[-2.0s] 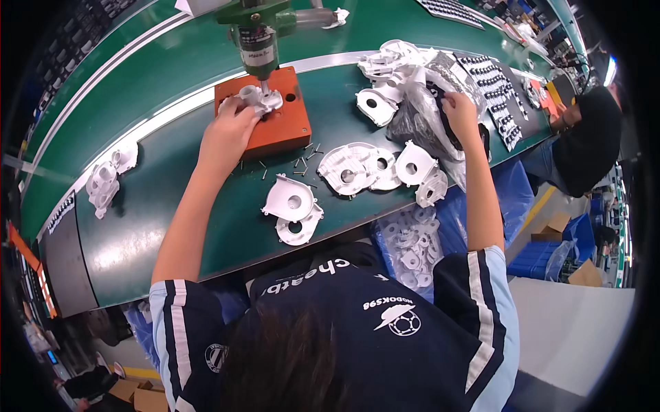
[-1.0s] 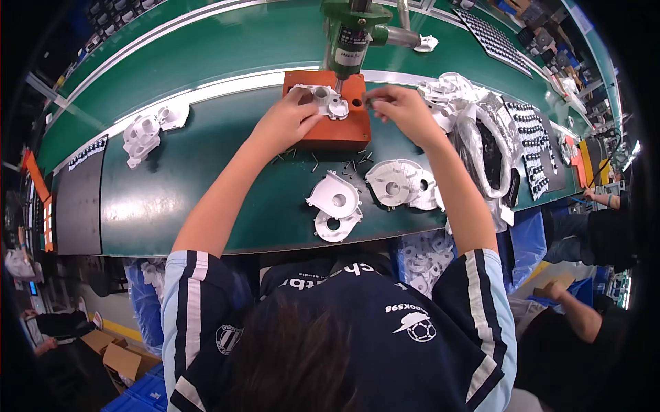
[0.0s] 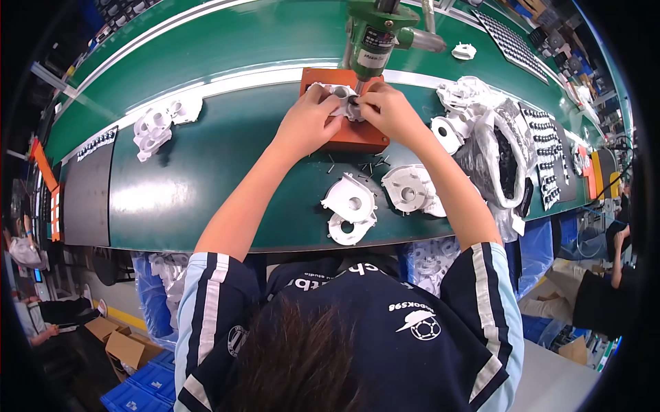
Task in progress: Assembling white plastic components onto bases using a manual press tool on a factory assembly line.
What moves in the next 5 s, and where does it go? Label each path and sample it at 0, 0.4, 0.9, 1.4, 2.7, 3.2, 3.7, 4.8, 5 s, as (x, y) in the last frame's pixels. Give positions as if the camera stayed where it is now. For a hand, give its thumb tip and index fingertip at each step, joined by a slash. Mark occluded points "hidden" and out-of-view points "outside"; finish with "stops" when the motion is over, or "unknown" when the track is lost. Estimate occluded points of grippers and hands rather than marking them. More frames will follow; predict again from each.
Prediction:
metal press lever: (429, 15) (429, 15) (429, 15) (429, 15) (429, 15) (423, 8) (435, 68) (431, 19) (431, 19)
white plastic housing assembly: (342, 102) (346, 102) (344, 100) (344, 100) (343, 100) (337, 100) (319, 105) (281, 26) (340, 29)
small black gear: (354, 101) (354, 100) (354, 100) (354, 100) (350, 96) (334, 97) (334, 97) hidden hidden
small metal pin: hidden hidden (377, 102) (358, 93) (357, 94) hidden hidden hidden hidden
left hand: (337, 115)/(335, 103) (337, 117)/(333, 98) (334, 116)/(330, 103) (335, 118)/(334, 98) (336, 118)/(335, 100) (332, 120)/(328, 105) (314, 125)/(306, 108) (287, 65)/(275, 47) (343, 222)/(355, 189)
right hand: (365, 105)/(359, 98) (404, 116)/(396, 103) (386, 102)/(380, 101) (359, 91)/(361, 83) (369, 105)/(359, 95) outside (418, 245)/(444, 222) (428, 142)/(435, 124) (439, 129)/(439, 120)

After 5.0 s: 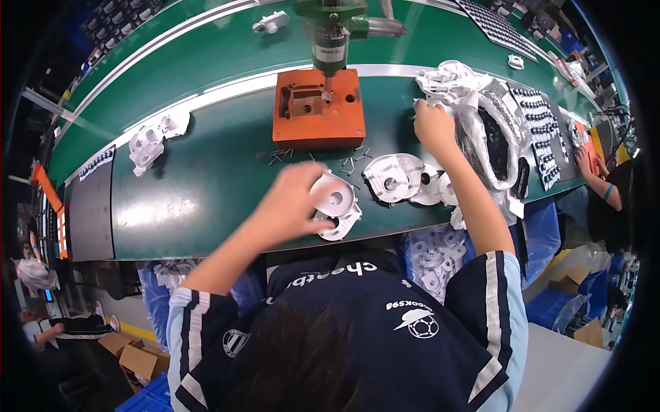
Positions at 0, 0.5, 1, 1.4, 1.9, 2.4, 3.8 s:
white plastic cover: (426, 107) (381, 149) (370, 152) (370, 160) (417, 157) (420, 149) (301, 121)
white plastic cover: (332, 195) (336, 152) (354, 153) (352, 163) (405, 170) (406, 149) (397, 141)
white plastic cover: (336, 222) (337, 190) (346, 221) stops
white plastic base: (145, 141) (145, 141) (145, 141) (145, 141) (145, 141) (142, 145) (284, 112)
left hand: (327, 219)/(333, 185) (321, 156)/(323, 138) (344, 154)/(344, 131) (367, 183)/(348, 142) (396, 171)/(396, 144) (134, 162)/(142, 168) (284, 146)/(278, 135)
right hand: (422, 116)/(421, 107) (397, 132)/(382, 121) (357, 138)/(344, 129) (342, 160)/(347, 135) (437, 162)/(416, 140) (415, 157)/(429, 128) (451, 139)/(455, 115)

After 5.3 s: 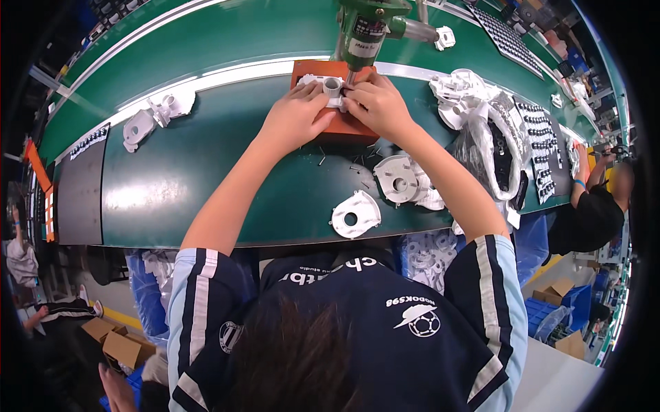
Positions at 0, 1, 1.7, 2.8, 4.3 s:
metal press lever: (423, 11) (423, 11) (423, 11) (467, 42) (427, 12)
white plastic cover: (328, 95) (334, 98) (334, 95) (334, 96) (403, 45)
white plastic cover: (415, 146) (415, 146) (415, 146) (415, 146) (420, 128)
white plastic base: (330, 88) (329, 89) (329, 88) (329, 88) (401, 48)
small metal pin: hidden (366, 141) (350, 84) hidden hidden
left hand: (328, 113)/(320, 101) (323, 108)/(316, 102) (323, 106)/(319, 98) (311, 106)/(308, 101) (149, 106)/(136, 106)
right hand: (349, 101)/(349, 96) (369, 144)/(370, 139) (350, 86)/(351, 83) (496, 12)/(486, 23) (424, 138)/(421, 131)

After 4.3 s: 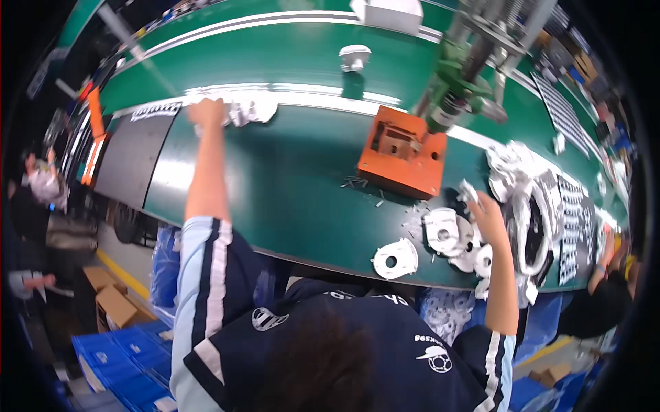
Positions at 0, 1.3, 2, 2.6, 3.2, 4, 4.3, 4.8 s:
white plastic cover: (468, 193) (390, 216) (398, 225) (402, 184) (407, 142) (405, 145) stops
white plastic base: (206, 115) (385, 216) (391, 203) (406, 182) (419, 143) (411, 142) stops
small black gear: hidden hidden hidden hidden (534, 226) (421, 142) (418, 142) (415, 142)
left hand: (221, 102)/(208, 97) (386, 188)/(373, 194) (393, 210)/(387, 201) (390, 201)/(384, 189) (388, 151)/(389, 145) (392, 153)/(390, 145) (389, 154)/(387, 147) (392, 165)/(385, 149)
right hand: (469, 201)/(467, 194) (400, 230)/(401, 181) (398, 236)/(393, 212) (497, 220)/(499, 211) (540, 223)/(540, 220) (427, 144)/(426, 138) (425, 145)/(423, 138) (419, 146)/(418, 140)

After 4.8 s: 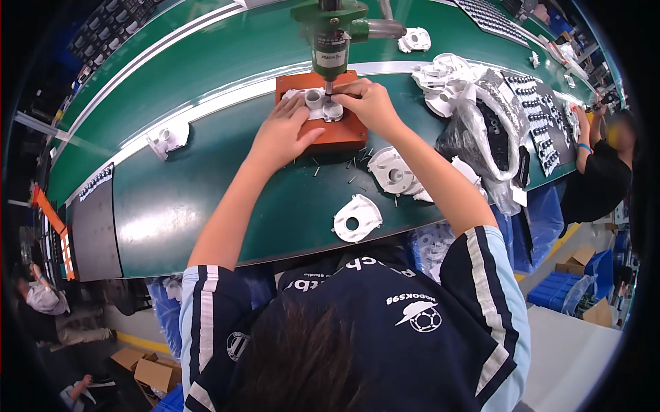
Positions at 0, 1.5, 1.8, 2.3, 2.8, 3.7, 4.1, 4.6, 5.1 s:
metal press lever: (387, 9) (387, 9) (387, 9) (387, 9) (387, 9) (387, 9) (387, 9) (459, 11) (410, 35)
small metal pin: hidden (350, 163) (351, 164) (369, 136) (337, 92) (333, 96) hidden hidden hidden
right hand: (336, 97)/(334, 92) (363, 180)/(365, 178) (365, 181)/(366, 177) (378, 130)/(381, 134) (343, 91)/(339, 90) (332, 101)/(332, 92) (395, 12)/(388, 8) (558, 24)/(567, 23) outside

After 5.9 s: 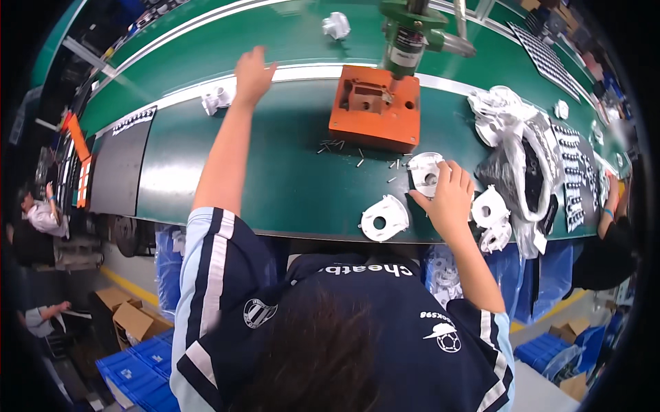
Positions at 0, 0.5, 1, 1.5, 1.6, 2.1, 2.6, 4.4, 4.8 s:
white plastic cover: (428, 173) (429, 170) (408, 167) (358, 189) (359, 190) (356, 225) (375, 212) (379, 99) (378, 100)
white plastic base: (218, 99) (218, 99) (273, 111) (330, 184) (333, 185) (360, 216) (413, 197) (381, 87) (376, 89)
small black gear: hidden hidden hidden hidden hidden hidden hidden (519, 141) (506, 136)
left hand: (276, 63)/(263, 48) (215, 109)/(194, 98) (257, 104)/(275, 98) (340, 174)/(368, 175) (341, 176)/(368, 178) (339, 178)/(343, 196) (356, 200)/(356, 194) (358, 101)/(358, 98) (360, 108)/(362, 101)
right hand: (417, 192)/(439, 164) (427, 192)/(443, 163) (407, 205)/(420, 164) (377, 216)/(352, 195) (377, 216)/(354, 195) (377, 241)/(356, 202) (395, 229)/(409, 162) (523, 149)/(521, 140) (508, 140)/(507, 131)

